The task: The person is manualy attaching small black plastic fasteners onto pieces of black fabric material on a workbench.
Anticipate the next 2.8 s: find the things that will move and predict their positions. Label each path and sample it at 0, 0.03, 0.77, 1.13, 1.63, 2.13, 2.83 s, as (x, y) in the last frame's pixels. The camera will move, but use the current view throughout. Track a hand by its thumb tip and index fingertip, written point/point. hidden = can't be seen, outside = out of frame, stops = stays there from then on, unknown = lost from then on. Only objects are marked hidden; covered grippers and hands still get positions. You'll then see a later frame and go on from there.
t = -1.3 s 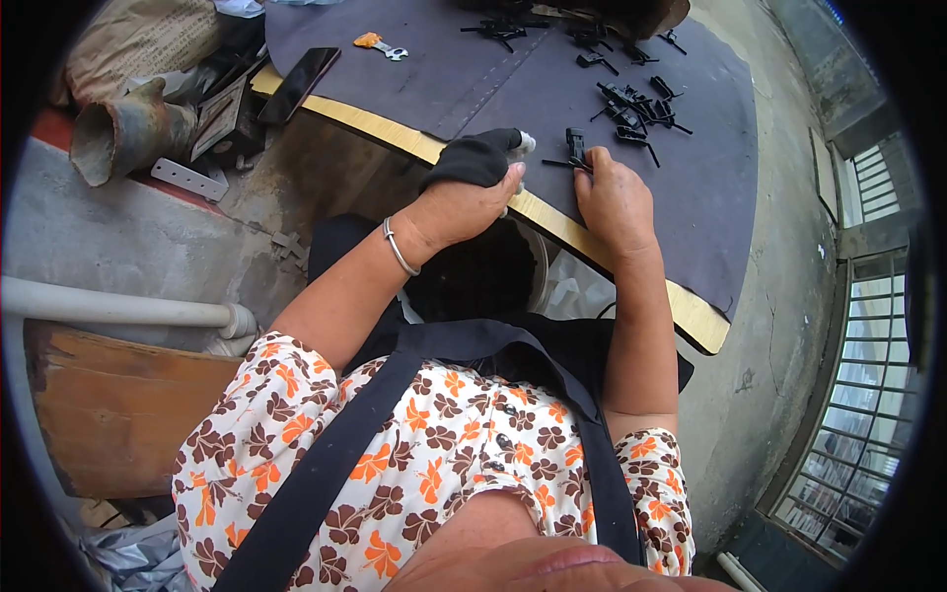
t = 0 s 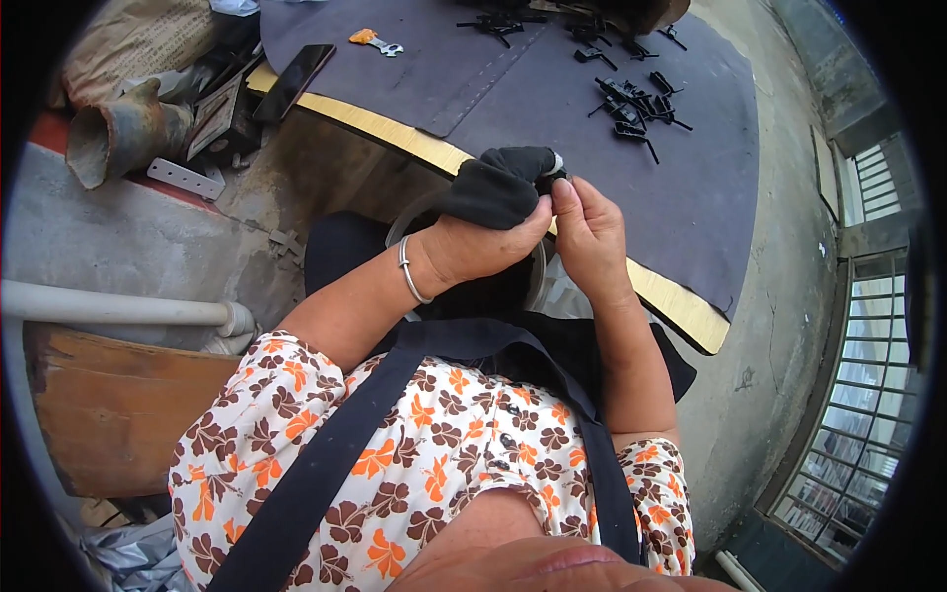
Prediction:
bunch of black plastic fasteners: (497, 25) (497, 25) (497, 25) (497, 25) (497, 25) (533, 41) (608, 110)
left hand: (546, 195)/(551, 168) (546, 194)/(550, 167) (552, 210)/(562, 187) (544, 206)/(552, 191) (486, 181)/(491, 142) (526, 24)/(502, 20) (649, 107)/(630, 87)
right hand: (554, 182)/(542, 198) (555, 182)/(542, 199) (556, 203)/(565, 204) (550, 199)/(556, 223) (604, 178)/(600, 206) (569, 229)/(577, 233) (565, 242)/(571, 241)

